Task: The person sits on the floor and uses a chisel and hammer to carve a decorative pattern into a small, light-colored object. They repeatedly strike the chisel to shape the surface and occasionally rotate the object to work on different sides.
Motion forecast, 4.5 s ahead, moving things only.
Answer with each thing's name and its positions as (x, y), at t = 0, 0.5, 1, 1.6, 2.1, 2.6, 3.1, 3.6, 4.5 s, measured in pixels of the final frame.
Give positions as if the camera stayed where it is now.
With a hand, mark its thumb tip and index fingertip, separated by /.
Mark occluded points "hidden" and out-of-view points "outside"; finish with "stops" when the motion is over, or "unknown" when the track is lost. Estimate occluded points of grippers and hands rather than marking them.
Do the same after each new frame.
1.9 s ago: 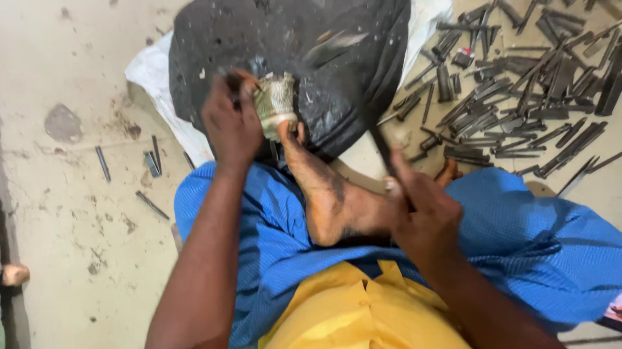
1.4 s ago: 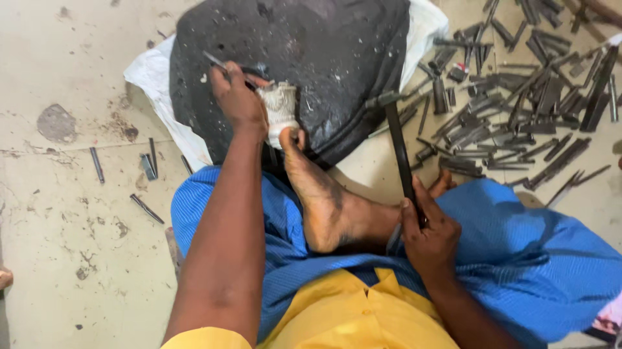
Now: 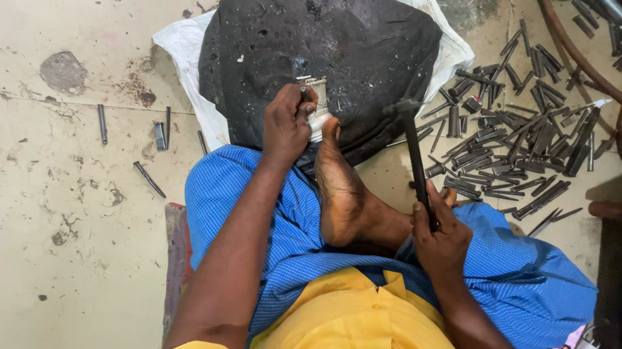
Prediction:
dark-handled hammer: (417, 165) (375, 125) (393, 107) (413, 122) (459, 108) (444, 116) (442, 119) (400, 119) (503, 109)
thin steel chisel: (304, 94) (309, 92) (308, 92) (322, 89) (323, 88) (315, 83) (321, 86) (315, 79) (336, 85)
left hand: (308, 102)/(311, 97) (307, 106)/(309, 98) (309, 102)/(307, 99) (318, 105)/(318, 96) (323, 105)/(319, 97) (317, 94)/(315, 79) (318, 93)/(315, 88) (325, 86)/(315, 86) (323, 100)/(331, 90)
right hand: (418, 205)/(429, 181) (405, 180)/(406, 148) (412, 173)/(417, 144) (426, 181)/(438, 150) (454, 178)/(481, 150) (445, 177)/(466, 147) (444, 178)/(465, 145) (422, 169)/(426, 137) (480, 172)/(513, 143)

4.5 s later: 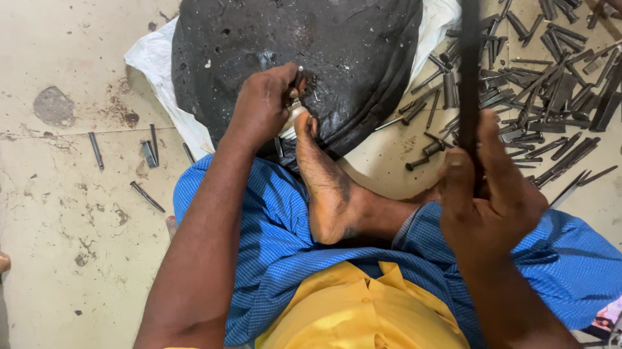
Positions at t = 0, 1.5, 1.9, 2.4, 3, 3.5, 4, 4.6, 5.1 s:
dark-handled hammer: (469, 82) (404, 157) (407, 156) (408, 155) (407, 154) (411, 153) (390, 138) (393, 166) (392, 163)
thin steel chisel: (298, 79) (264, 65) (291, 89) (276, 55) (223, 70) (237, 99) (257, 101) (219, 108) (253, 101)
left hand: (288, 96)/(294, 85) (277, 81)/(276, 78) (293, 103)/(288, 94) (289, 49)/(285, 51) (225, 65)/(239, 66) (254, 104)/(250, 100) (268, 105)/(262, 106) (234, 107)/(226, 100) (267, 106)/(260, 102)
right hand: (454, 157)/(484, 122) (412, 195)/(420, 171) (413, 196)/(422, 172) (413, 194)/(422, 173) (413, 195)/(420, 172) (415, 194)/(422, 172) (401, 187)/(410, 157) (401, 186)/(397, 170) (397, 188)/(396, 169)

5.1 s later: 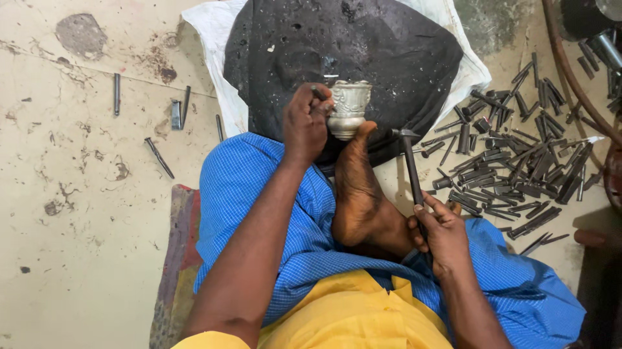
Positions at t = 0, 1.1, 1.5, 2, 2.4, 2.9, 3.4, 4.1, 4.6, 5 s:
dark-handled hammer: (415, 186) (424, 128) (412, 128) (458, 137) (455, 138) (419, 138) (453, 172) (417, 180) (422, 183) (432, 186)
thin steel chisel: (318, 94) (348, 93) (346, 93) (349, 91) (352, 90) (354, 93) (287, 78) hidden hidden hidden
small engraved silver cup: (348, 109) (348, 109) (348, 109) (348, 109) (348, 109) (348, 109) (348, 109) (348, 109) (360, 102) (364, 130)
left hand: (329, 102)/(326, 97) (348, 98)/(348, 95) (343, 107)/(349, 94) (344, 102)/(351, 94) (346, 97)/(346, 99) (348, 103)/(351, 98) (292, 91)/(290, 83) (329, 104)/(370, 90) (351, 118)/(375, 102) (369, 146)/(358, 108)
right hand: (417, 209)/(415, 192) (447, 185)/(455, 150) (439, 192)/(435, 159) (466, 196)/(481, 164) (461, 195)/(474, 165) (433, 197)/(438, 168) (449, 214)/(455, 193) (412, 214)/(416, 191) (412, 213)/(415, 188) (407, 217)/(438, 187)

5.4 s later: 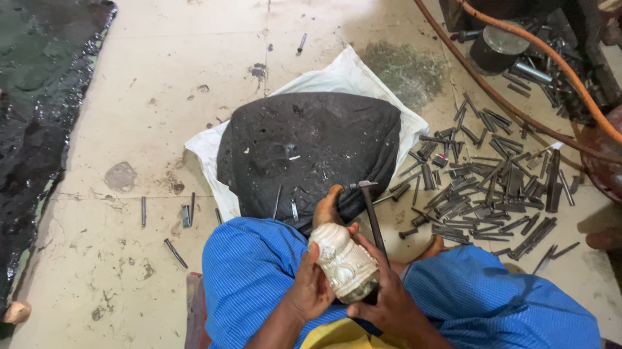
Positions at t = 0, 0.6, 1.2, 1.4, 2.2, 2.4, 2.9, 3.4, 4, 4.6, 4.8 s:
small engraved silver cup: (344, 262) (362, 253) (362, 259) (363, 262) (363, 265) (363, 265) (356, 265) stops
left hand: (310, 242)/(349, 233) (352, 260)/(354, 241) (355, 282)/(354, 233) (355, 287)/(354, 234) (365, 300)/(344, 234) (367, 294)/(345, 235) (364, 290)/(344, 243) (363, 296)/(343, 243) (360, 300)/(341, 239) stops
right hand: (347, 311)/(360, 238) (350, 290)/(385, 239) (346, 297)/(390, 248) (346, 300)/(392, 250) (352, 320)/(389, 248) (354, 319)/(387, 246) (346, 320)/(381, 246) (343, 321)/(378, 248) (346, 315)/(380, 254) (343, 319)/(380, 251) (343, 319)/(378, 251)

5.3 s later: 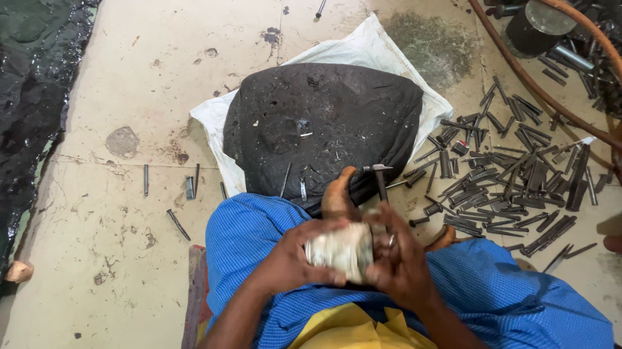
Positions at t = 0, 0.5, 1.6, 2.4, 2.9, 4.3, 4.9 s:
dark-handled hammer: (384, 199) (384, 199) (382, 216) (381, 218) (380, 216) (385, 217) (385, 216)
small engraved silver cup: (340, 252) (335, 164) (324, 171) (307, 175) (328, 176) stops
left hand: (341, 282)/(345, 228) (326, 160)/(322, 151) (330, 178)/(321, 191) (323, 198)/(293, 168) (310, 181)/(326, 152) (310, 157)/(323, 133) (322, 157)/(326, 136)
right hand: (366, 262)/(386, 202) (352, 250)/(364, 211) (390, 239)/(395, 218) stops

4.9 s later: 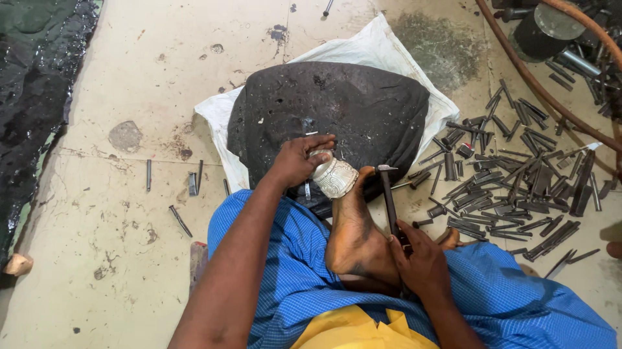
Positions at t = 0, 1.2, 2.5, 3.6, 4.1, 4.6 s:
small engraved silver cup: (332, 174) (332, 166) (330, 163) (327, 154) (333, 157) (333, 157)
left hand: (328, 156)/(332, 135) (323, 117)/(318, 137) (340, 182)/(311, 169) (318, 158)/(311, 154) (258, 137)/(246, 130) (308, 179)/(302, 166)

